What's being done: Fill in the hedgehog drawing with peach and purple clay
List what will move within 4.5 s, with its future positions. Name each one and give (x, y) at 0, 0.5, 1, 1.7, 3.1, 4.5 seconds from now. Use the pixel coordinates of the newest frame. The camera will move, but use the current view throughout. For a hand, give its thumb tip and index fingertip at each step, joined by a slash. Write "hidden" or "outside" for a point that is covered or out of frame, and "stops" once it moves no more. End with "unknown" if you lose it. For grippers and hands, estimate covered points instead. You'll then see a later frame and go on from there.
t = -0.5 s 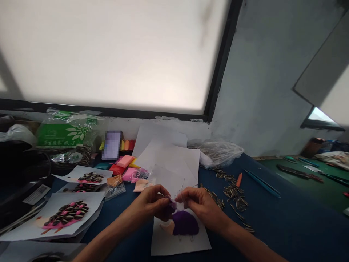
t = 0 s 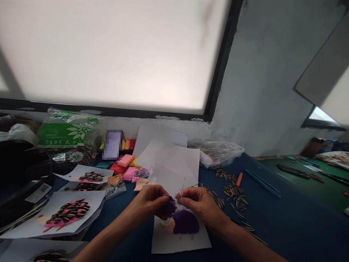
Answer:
left hand: (177, 197)/(170, 202) (179, 201)/(169, 203) (180, 197)/(170, 208) (176, 208)/(169, 206) (178, 200)/(168, 205) (175, 200)/(172, 198)
right hand: (177, 199)/(175, 202) (174, 204)/(175, 210) (174, 207)/(174, 213) (176, 205)/(172, 209) (173, 203)/(169, 202) (176, 202)/(171, 202)

